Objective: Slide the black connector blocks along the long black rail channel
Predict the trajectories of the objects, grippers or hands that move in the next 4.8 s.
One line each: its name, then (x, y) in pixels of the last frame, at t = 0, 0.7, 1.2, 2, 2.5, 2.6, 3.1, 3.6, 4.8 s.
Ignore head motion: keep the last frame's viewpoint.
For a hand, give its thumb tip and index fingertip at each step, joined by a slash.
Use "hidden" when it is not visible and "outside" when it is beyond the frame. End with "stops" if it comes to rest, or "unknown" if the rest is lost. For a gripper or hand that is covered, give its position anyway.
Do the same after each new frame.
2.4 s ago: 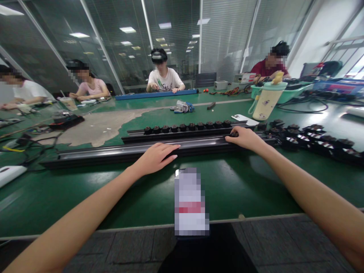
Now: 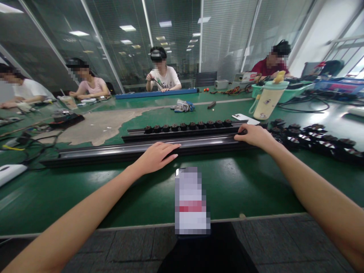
black connector block: (242, 132) (242, 132) (243, 132) (243, 132) (244, 132) (245, 132) (247, 131) (251, 131) (259, 129)
right hand: (234, 137)/(239, 133) (234, 136)/(241, 133) (234, 137)/(241, 133) (234, 137)/(240, 133) (236, 137)/(241, 133) (236, 136)/(242, 133) (240, 137)/(243, 133) (243, 137)/(247, 133) (250, 136)/(266, 127)

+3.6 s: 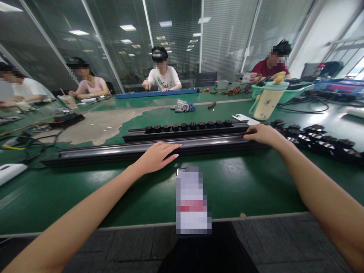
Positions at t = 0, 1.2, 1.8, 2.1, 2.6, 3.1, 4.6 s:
black connector block: (251, 131) (259, 129) (261, 128) (261, 129) (261, 128) (261, 128) hidden
right hand: (243, 137)/(247, 133) (250, 136)/(266, 127) (253, 136)/(261, 129) (253, 136)/(261, 130) (254, 136)/(260, 130) (255, 136)/(258, 132) unknown

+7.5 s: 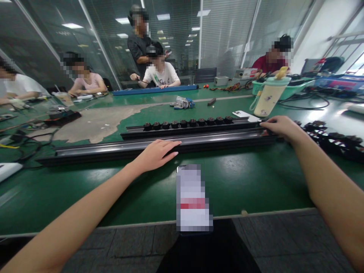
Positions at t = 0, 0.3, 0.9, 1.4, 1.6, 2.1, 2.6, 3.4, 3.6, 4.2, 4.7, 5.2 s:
black connector block: (228, 120) (228, 120) (228, 120) (228, 120) (228, 120) (228, 120) (228, 120) (230, 120) (231, 120) (233, 120) (235, 120) (236, 119)
left hand: (177, 154)/(181, 143) (177, 153)/(181, 143) (177, 153)/(181, 143) (175, 153)/(180, 143) (174, 152)/(180, 143) (173, 152)/(177, 144) (168, 144)/(169, 146) (166, 142)/(165, 149) stops
right hand: (260, 124)/(264, 126) (263, 124)/(266, 128) (265, 131)/(275, 130) (277, 113)/(276, 117) (283, 107)/(279, 111) (229, 112)/(228, 115) (224, 120)/(224, 119) (226, 121)/(227, 119) (227, 121)/(229, 119) (227, 120)/(233, 119) (229, 120)/(233, 119) (232, 119)/(236, 118)

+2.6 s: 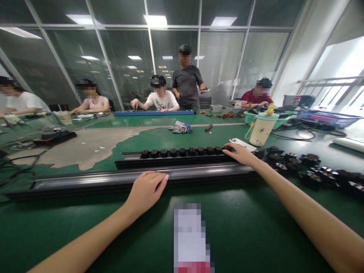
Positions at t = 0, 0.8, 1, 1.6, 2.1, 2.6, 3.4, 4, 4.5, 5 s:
black connector block: (227, 149) (229, 149) (230, 149) (231, 148) (233, 148) (235, 148) (237, 148) stops
right hand: (223, 150)/(223, 148) (225, 150)/(226, 148) (227, 150)/(228, 147) (226, 149)/(232, 148) (228, 149)/(232, 148) (230, 148)/(234, 147) stops

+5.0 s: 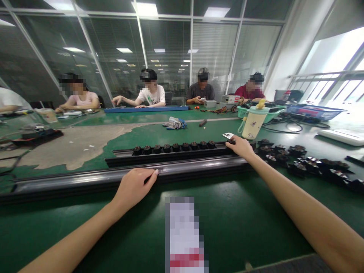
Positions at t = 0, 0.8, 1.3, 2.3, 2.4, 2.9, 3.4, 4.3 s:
black connector block: (232, 142) (233, 141) (235, 141) (238, 141) (239, 141) (240, 141) stops
right hand: (227, 143)/(230, 142) (229, 143)/(231, 142) (230, 143)/(233, 143) (234, 143)/(238, 141) (234, 143)/(238, 141) (234, 143)/(238, 141) (237, 143)/(241, 140) (239, 142)/(245, 142)

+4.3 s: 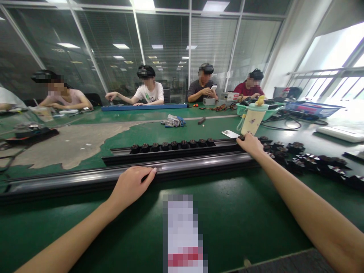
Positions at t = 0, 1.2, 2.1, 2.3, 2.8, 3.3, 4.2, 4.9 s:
black connector block: (242, 138) (245, 139) (250, 139) hidden hidden hidden hidden hidden
right hand: (237, 139)/(244, 139) (243, 139)/(249, 138) (247, 141)/(247, 137) (246, 142)/(250, 140) (251, 141)/(255, 140) (244, 135)/(245, 132) (210, 145)/(209, 136) (211, 142)/(207, 139)

